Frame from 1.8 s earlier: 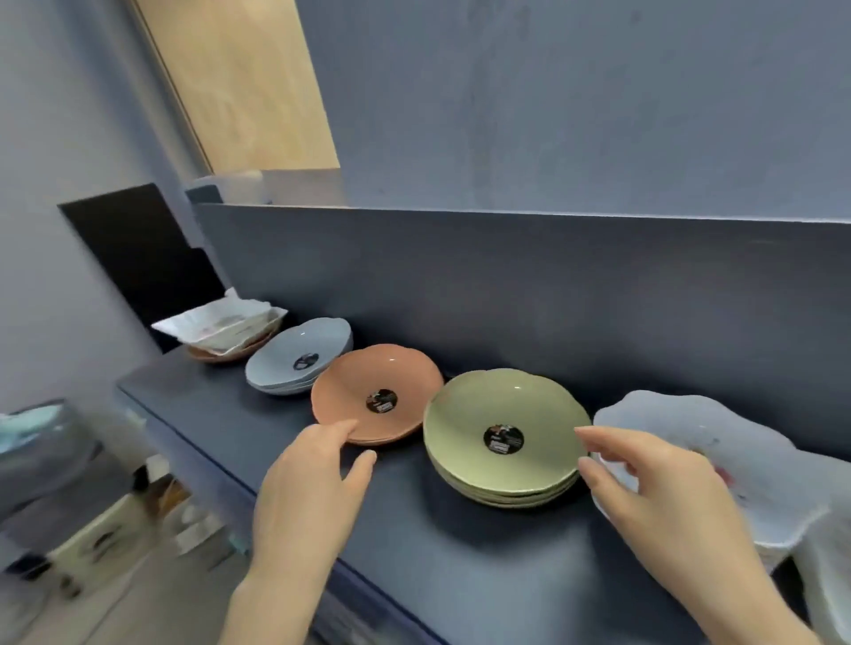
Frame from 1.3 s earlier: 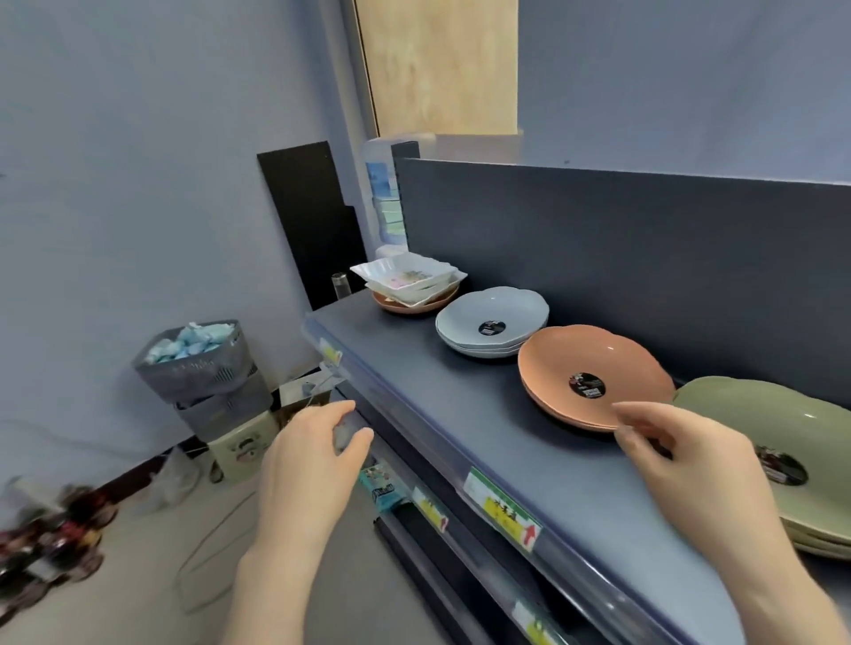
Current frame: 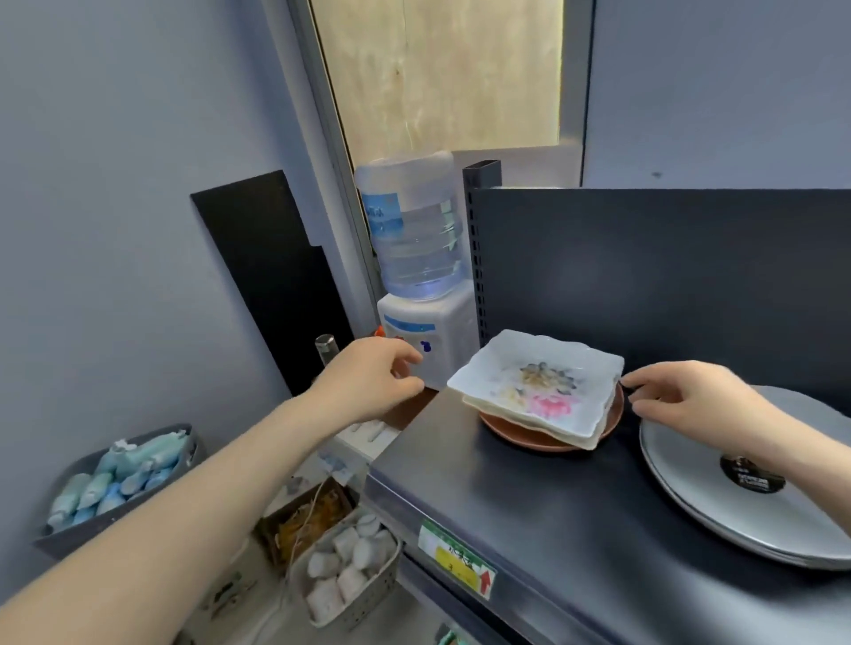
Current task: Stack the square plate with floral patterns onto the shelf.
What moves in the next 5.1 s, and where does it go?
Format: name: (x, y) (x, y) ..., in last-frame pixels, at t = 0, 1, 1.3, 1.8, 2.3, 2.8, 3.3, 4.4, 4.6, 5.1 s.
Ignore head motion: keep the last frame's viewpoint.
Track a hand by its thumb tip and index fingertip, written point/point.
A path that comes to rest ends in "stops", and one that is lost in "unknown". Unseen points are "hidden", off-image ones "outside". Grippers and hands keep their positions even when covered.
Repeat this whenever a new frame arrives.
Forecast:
square white floral plate: (537, 380) (555, 342) (610, 355) (623, 409) (721, 492) outside hidden hidden hidden hidden
round scalloped white floral plate: hidden (482, 355) (482, 355) (513, 365) (519, 357) outside hidden hidden hidden hidden
left hand: (424, 380)/(423, 357) (508, 317)/(508, 316) (513, 304)/(515, 309) (515, 344)/(506, 350) (519, 316)/(506, 325) (711, 417)/(749, 424) outside unknown
right hand: (639, 410)/(617, 394) (620, 368)/(596, 376) (679, 402)/(642, 393) (696, 481)/(647, 453) (837, 621)/(764, 564) unknown

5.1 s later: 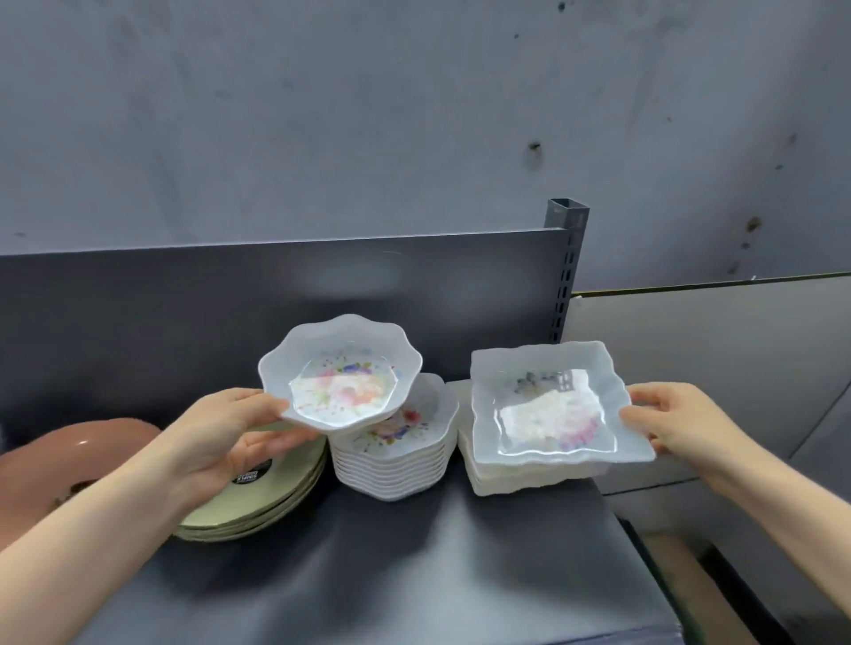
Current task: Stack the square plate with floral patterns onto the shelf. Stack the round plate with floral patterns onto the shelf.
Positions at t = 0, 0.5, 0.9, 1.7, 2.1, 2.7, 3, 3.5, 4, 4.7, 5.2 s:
square white floral plate: (548, 404) (517, 423) (519, 422) (506, 425) stops
round scalloped white floral plate: (340, 375) (371, 400) (392, 407) (421, 405) stops
left hand: (288, 410)/(301, 406) (324, 439)/(333, 431) (350, 441)/(340, 437) (222, 528)/(219, 477) outside unknown
right hand: (630, 421)/(596, 415) (588, 429)/(594, 441) (586, 431)/(592, 442) (422, 445)/(399, 410) (87, 551)/(77, 512) outside outside outside outside outside outside

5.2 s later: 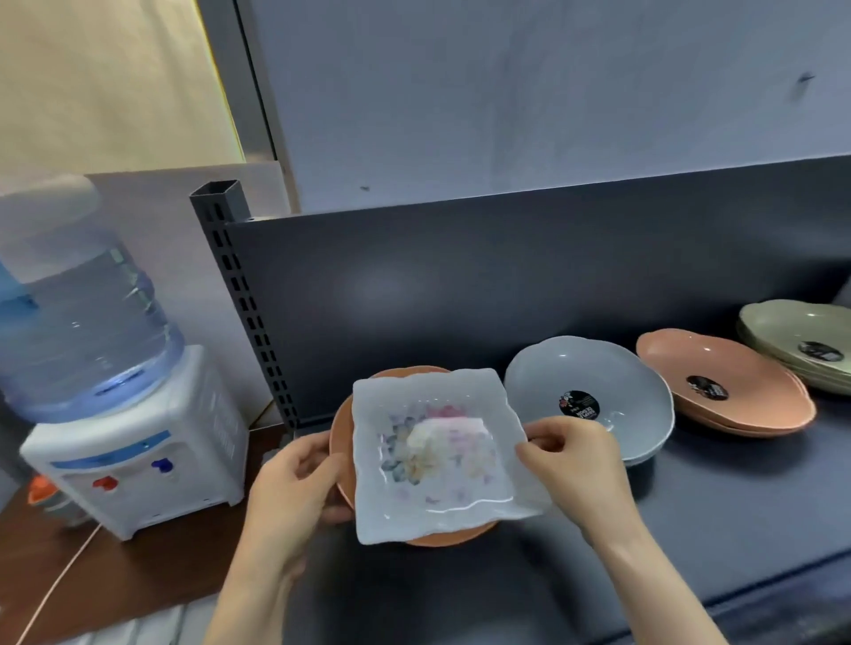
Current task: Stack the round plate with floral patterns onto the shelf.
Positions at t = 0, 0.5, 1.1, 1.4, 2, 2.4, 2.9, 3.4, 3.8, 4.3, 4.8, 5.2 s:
square white floral plate: (443, 453) (587, 435) outside outside outside outside outside outside outside outside outside hidden
orange scalloped plate: (419, 459) (567, 451) (835, 417) outside outside outside outside outside outside outside outside outside
left hand: (346, 457)/(350, 435) (481, 445)/(490, 421) (762, 441)/(736, 410) outside outside outside outside outside outside outside outside outside
right hand: (528, 454)/(521, 457) (700, 452)/(697, 446) outside outside outside outside outside outside outside outside outside outside

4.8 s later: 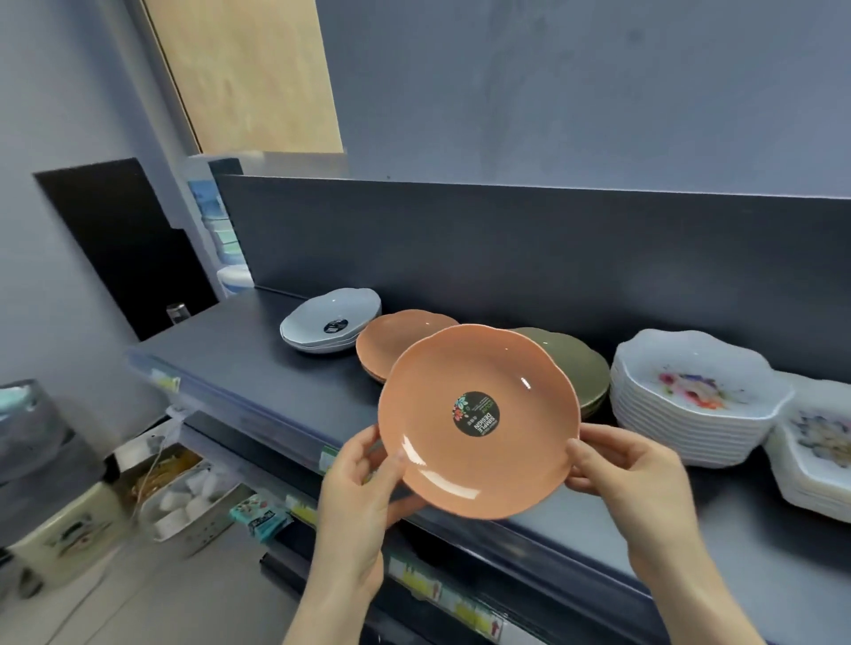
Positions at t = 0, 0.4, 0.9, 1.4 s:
orange scalloped plate: (477, 419) (320, 414) (346, 366) (405, 330)
left hand: (406, 450)/(396, 423) (256, 438)/(246, 415) (290, 379)/(291, 353) (350, 345)/(355, 328)
right hand: (568, 444)/(567, 429) (401, 442)/(392, 425) (414, 388)/(400, 370) (470, 332)/(471, 328)

